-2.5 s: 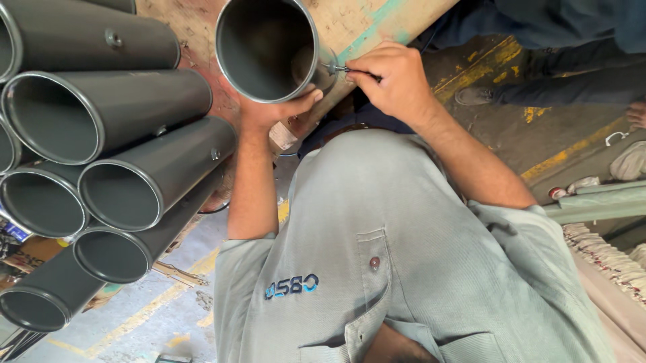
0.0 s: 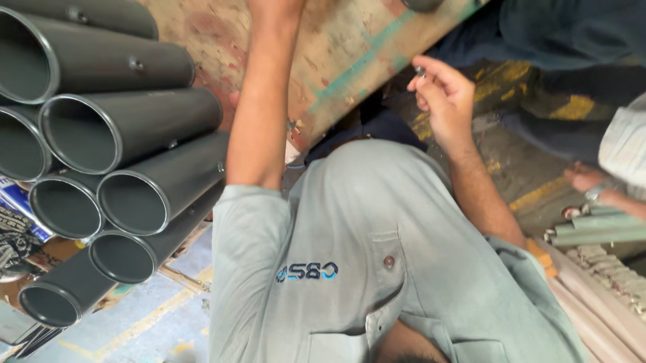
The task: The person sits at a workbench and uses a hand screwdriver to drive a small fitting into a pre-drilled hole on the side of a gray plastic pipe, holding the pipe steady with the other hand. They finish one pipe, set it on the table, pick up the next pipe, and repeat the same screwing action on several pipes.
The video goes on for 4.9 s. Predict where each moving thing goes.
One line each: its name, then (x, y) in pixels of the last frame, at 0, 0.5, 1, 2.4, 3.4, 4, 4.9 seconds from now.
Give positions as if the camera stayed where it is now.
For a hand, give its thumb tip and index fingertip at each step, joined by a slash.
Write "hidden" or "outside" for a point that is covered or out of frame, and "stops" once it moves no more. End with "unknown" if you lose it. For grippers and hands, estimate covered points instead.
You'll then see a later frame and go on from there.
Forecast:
small metal screwdriver tool: (421, 72) (388, 78) (366, 69) (366, 70) (364, 73) (366, 73) (370, 73)
right hand: (421, 81)/(416, 62) (386, 83)/(379, 68) (357, 69)/(362, 60) (371, 76)/(371, 71) (372, 72)/(371, 56) (378, 78)/(380, 74) (383, 63)/(381, 90)

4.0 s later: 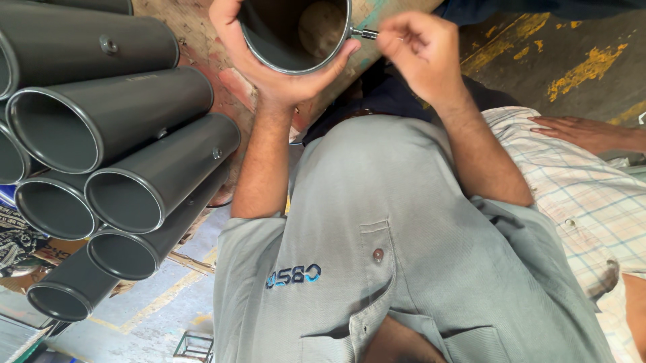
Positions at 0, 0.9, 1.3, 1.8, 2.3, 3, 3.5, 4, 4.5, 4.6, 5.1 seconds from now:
small metal screwdriver tool: (370, 34) (374, 34) (379, 35) (379, 35) (366, 33) (373, 32) (362, 26) (366, 22) (349, 24) (342, 25) (341, 28)
gray plastic pipe: (297, 28) (295, 27) (295, 27) (295, 26) (291, 21) (290, 17) (289, 12) outside (283, 12) (283, 13) (266, 3)
left hand: (351, 45)/outside (348, 44)/outside (348, 44)/outside (350, 45)/outside (347, 42)/outside (344, 39)/outside (340, 34)/outside (334, 25)/outside (318, 29)/outside (316, 29)/outside (301, 24)/outside
right hand: (384, 39)/(386, 34) (389, 20)/(387, 53) (374, 41)/(383, 32) (375, 39)/(378, 31) (371, 18)/(372, 40) (369, 35)/(371, 27) (383, 23)/outside (368, 40)/(371, 6) (344, 36)/(343, 28) (343, 41)/(346, 25) (333, 39)/(340, 27)

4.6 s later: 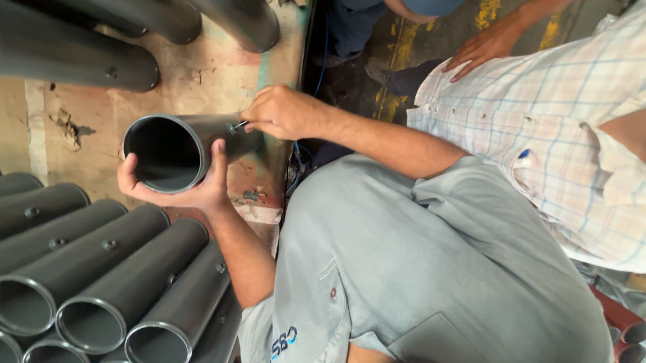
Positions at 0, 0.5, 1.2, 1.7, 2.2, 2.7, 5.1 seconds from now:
small metal screwdriver tool: (242, 124) (243, 125) (246, 123) (251, 125) (254, 126) hidden (225, 100)
gray plastic pipe: (190, 148) (177, 150) (188, 150) (190, 154) (181, 153) (180, 140) outside
left hand: (220, 141)/(132, 157) (208, 145)/(123, 154) (213, 145)/(129, 152) (206, 147)/(126, 155) (222, 146)/(126, 153) (210, 141)/(113, 168) unknown
right hand: (250, 132)/(245, 122) (242, 136)/(243, 126) (241, 128)/(247, 131) (240, 134)/(242, 134) (243, 132)/(252, 132) (245, 125)/(241, 121) (221, 111)/(215, 104)

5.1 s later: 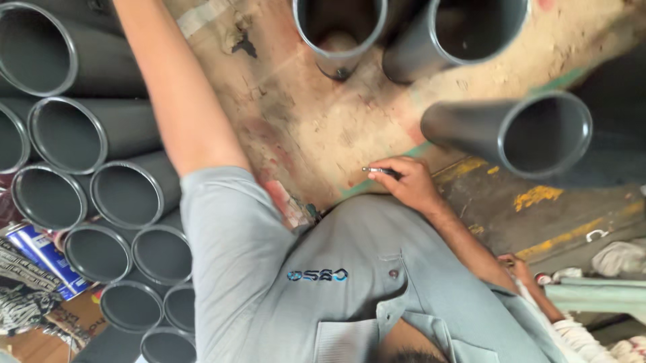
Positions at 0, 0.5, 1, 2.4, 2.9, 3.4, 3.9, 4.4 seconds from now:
small metal screwdriver tool: (384, 171) (415, 214) (425, 235) (407, 221) (409, 218) (408, 218) (409, 214) (402, 196)
gray plastic pipe: hidden hidden hidden (367, 217) (362, 212) (363, 215) (358, 195) (355, 209)
right hand: (373, 174)/(374, 164) (403, 215)/(405, 206) (413, 235)/(416, 226) (397, 221)/(395, 212) (403, 217)/(397, 209) (401, 216)/(396, 208) (404, 215)/(403, 206) (398, 199)/(401, 190)

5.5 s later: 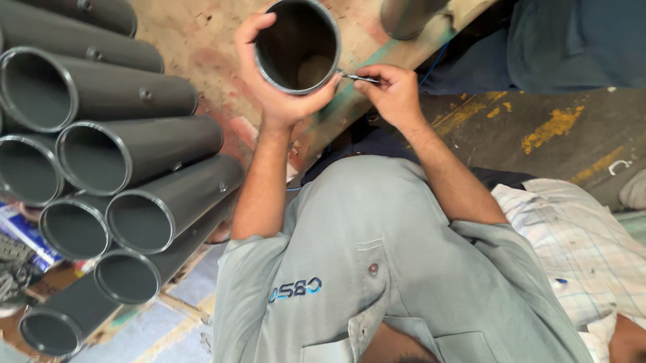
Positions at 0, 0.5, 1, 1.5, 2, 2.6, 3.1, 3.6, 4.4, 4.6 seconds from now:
gray plastic pipe: (297, 47) (302, 50) (297, 52) (298, 61) (299, 64) (297, 65) (299, 67) stops
left hand: (332, 75)/(269, 17) (329, 74)/(269, 17) (330, 76)/(271, 24) (334, 74)/(278, 30) (335, 76)/(276, 36) (334, 74)/(279, 36) (334, 73)/(275, 40) (334, 75)/(281, 42) (338, 76)/(288, 43) (338, 77)/(287, 44)
right hand: (352, 81)/(353, 68) (352, 78)/(355, 66) (354, 74)/(354, 68) (356, 75)/(355, 74) (360, 67)/(356, 76) (360, 80)/(364, 81) (360, 85)/(366, 74) (361, 85)/(368, 75) (366, 72)/(368, 72) (366, 72)/(368, 68)

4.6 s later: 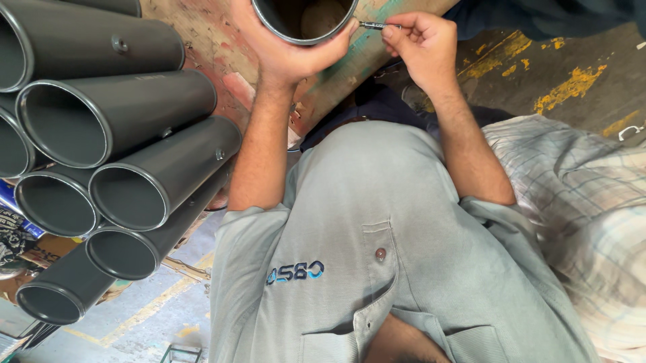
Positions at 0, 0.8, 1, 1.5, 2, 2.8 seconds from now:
gray plastic pipe: (305, 15) (302, 17) (302, 18) (301, 13) (302, 3) outside
right hand: (380, 21)/(382, 16) (375, 17)/(379, 26) (377, 10)/(380, 36) (369, 19)/(367, 26) (369, 32)/(372, 15) (374, 26)/(376, 11)

